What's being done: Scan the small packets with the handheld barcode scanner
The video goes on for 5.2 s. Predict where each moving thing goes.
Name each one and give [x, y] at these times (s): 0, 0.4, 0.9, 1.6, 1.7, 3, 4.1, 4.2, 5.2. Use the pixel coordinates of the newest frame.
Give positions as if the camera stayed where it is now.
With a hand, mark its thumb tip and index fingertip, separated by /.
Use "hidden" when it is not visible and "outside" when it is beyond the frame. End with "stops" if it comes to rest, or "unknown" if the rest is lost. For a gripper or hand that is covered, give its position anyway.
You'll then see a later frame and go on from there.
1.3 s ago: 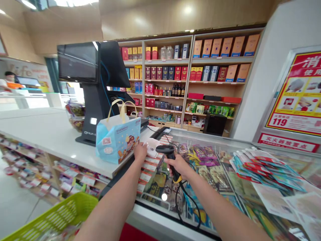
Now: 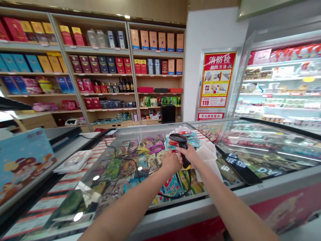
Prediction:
black and yellow barcode scanner: [183, 147] [188, 148] [186, 150] [184, 152] [184, 152] [163, 151] [113, 157] [106, 158] [165, 143]
small white packet: [183, 159] [182, 157] [179, 158] [181, 179] [181, 179] [145, 141] [82, 155] [78, 156] [75, 160]
left hand: [180, 162]/[177, 158] [183, 164]/[176, 155] [177, 162]/[173, 161] [180, 180]/[179, 170] [181, 181]/[178, 173] [144, 142]/[144, 144] [73, 155]/[76, 155] [70, 157]/[73, 157] [158, 162]/[157, 165]
right hand: [175, 148]/[180, 150] [180, 149]/[185, 149] [178, 151]/[182, 151] [177, 152]/[181, 153] [177, 152]/[181, 152] [157, 155]/[161, 156] [102, 162]/[110, 161] [94, 164]/[104, 162] [157, 145]/[162, 145]

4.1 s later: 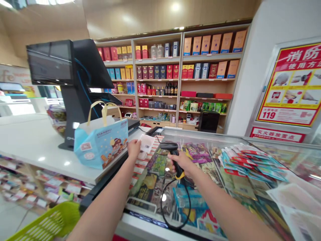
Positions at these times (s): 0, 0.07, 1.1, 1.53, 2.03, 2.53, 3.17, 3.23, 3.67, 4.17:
black and yellow barcode scanner: [174, 155] [168, 154] [233, 157] [295, 168] [267, 160] [224, 160] [222, 165] [222, 165] [208, 159] [163, 155]
small white packet: [306, 226] [306, 226] [306, 226] [297, 228] [229, 159] [212, 152] [196, 146] [196, 145] [181, 142] [141, 147]
left hand: [140, 141]/[141, 142] [138, 142]/[139, 143] [214, 175]/[212, 178] [291, 221]/[277, 196] [223, 161]/[219, 156] unknown
right hand: [166, 156]/[170, 157] [160, 156]/[165, 156] [223, 157]/[226, 157] [279, 166]/[280, 167] [255, 157]/[257, 159] [216, 160]/[218, 161] [214, 165]/[219, 170] [213, 165]/[219, 170] [199, 160]/[203, 162] [155, 158]/[160, 157]

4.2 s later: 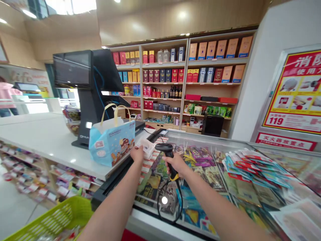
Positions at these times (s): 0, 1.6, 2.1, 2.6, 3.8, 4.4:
black and yellow barcode scanner: [169, 155] [289, 175] [267, 166] [233, 168] [229, 170] [186, 161]
small white packet: [298, 226] [284, 226] [237, 180] [201, 148] [204, 151] [149, 144]
left hand: [142, 146]/[139, 149] [277, 217]/[274, 205] [231, 173]/[228, 172] [196, 150]/[195, 152] [197, 151]/[198, 153] [143, 141]/[143, 142]
right hand: [161, 158]/[165, 158] [273, 171]/[278, 173] [256, 163]/[259, 166] [224, 168]/[228, 169] [219, 170]/[224, 173] [178, 163]/[181, 162]

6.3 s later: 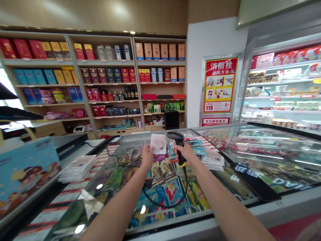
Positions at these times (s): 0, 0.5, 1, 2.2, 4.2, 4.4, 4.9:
black and yellow barcode scanner: [179, 145] [169, 158] [169, 159] [117, 166] [198, 160] [186, 157] [173, 149]
small white packet: [159, 143] [150, 147] [150, 147] [82, 164] stops
stack of small white packets: [214, 159] [214, 159] [214, 159] [214, 159] [177, 170] [161, 166] [164, 173]
left hand: [155, 148]/[152, 149] [146, 151]/[145, 151] [147, 151]/[146, 151] [73, 166]/[75, 165] [194, 175]/[191, 168] [181, 172]/[179, 162] [165, 167]/[157, 168]
right hand: [172, 147]/[176, 148] [162, 161]/[167, 162] [162, 162]/[166, 163] [106, 172]/[112, 170] [190, 165]/[192, 164] [178, 160]/[181, 160] [165, 149]/[170, 151]

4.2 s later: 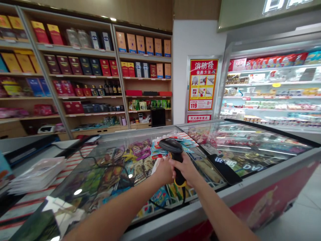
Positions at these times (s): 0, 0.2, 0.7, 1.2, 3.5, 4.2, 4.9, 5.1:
black and yellow barcode scanner: [176, 155] [165, 153] [153, 147] [151, 151] [109, 163] [66, 175] [150, 143] [158, 144]
stack of small white packets: [157, 167] [141, 164] [144, 171] [148, 173] stops
small white packet: hidden hidden [147, 161] [148, 160] [75, 151] [45, 171] [39, 172] [39, 172]
small white packet: hidden hidden hidden hidden [161, 167] [161, 167] [148, 161] [153, 154]
left hand: [174, 169]/[173, 164] [162, 168]/[161, 159] [147, 165]/[139, 167] [149, 164]/[144, 162] [67, 157]/[71, 153] [26, 175]/[30, 171] [150, 163]/[146, 162] [157, 164]/[151, 162]
right hand: [168, 161]/[171, 159] [156, 157]/[161, 156] [146, 147]/[151, 148] [143, 155]/[148, 156] [100, 167]/[110, 165] [49, 180]/[60, 179] [142, 144]/[147, 145] [151, 143]/[155, 144]

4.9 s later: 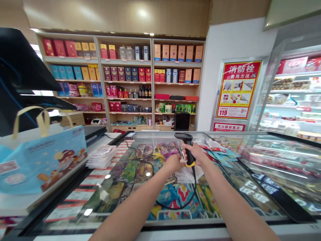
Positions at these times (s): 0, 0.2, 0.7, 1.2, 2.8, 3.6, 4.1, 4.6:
black and yellow barcode scanner: [187, 145] [195, 147] [189, 151] [187, 156] [137, 160] [182, 151] [194, 155] [190, 158]
small white packet: [183, 163] [188, 157] [169, 146] [167, 145] [119, 163] [120, 159] stops
small white packet: hidden hidden [184, 170] [184, 170] [184, 170] [184, 170] [184, 163] [168, 148]
left hand: [184, 165]/[180, 163] [190, 168]/[185, 164] [162, 146]/[162, 149] [160, 146]/[160, 149] [134, 166]/[134, 164] [172, 164]/[168, 166] [177, 160]/[174, 160] [162, 153]/[162, 150]
right hand: [180, 145]/[183, 147] [187, 145]/[190, 147] [182, 152]/[186, 154] [180, 158]/[185, 159] [129, 163]/[134, 163] [174, 152]/[179, 154] [186, 154]/[191, 157] [182, 159]/[187, 160]

